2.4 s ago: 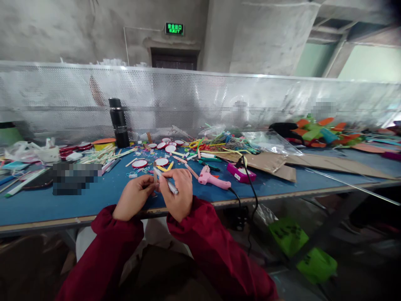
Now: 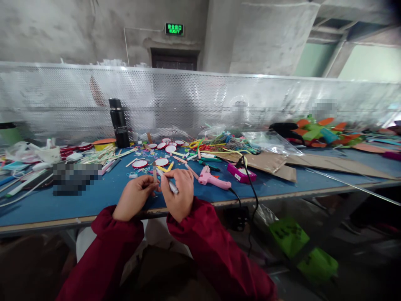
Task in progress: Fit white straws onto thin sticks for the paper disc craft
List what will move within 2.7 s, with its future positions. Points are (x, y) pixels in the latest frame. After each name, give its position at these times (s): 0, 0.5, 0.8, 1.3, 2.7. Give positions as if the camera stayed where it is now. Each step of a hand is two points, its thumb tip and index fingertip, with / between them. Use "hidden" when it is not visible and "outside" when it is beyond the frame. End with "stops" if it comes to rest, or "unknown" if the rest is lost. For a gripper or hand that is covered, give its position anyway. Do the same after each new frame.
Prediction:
white pen-shaped tube: (170, 185) (170, 185) (172, 185) (161, 177) (179, 166)
right hand: (164, 176)/(164, 180) (164, 177)/(164, 180) (165, 176)/(165, 179) (154, 182)/(149, 178) (180, 174)/(172, 168)

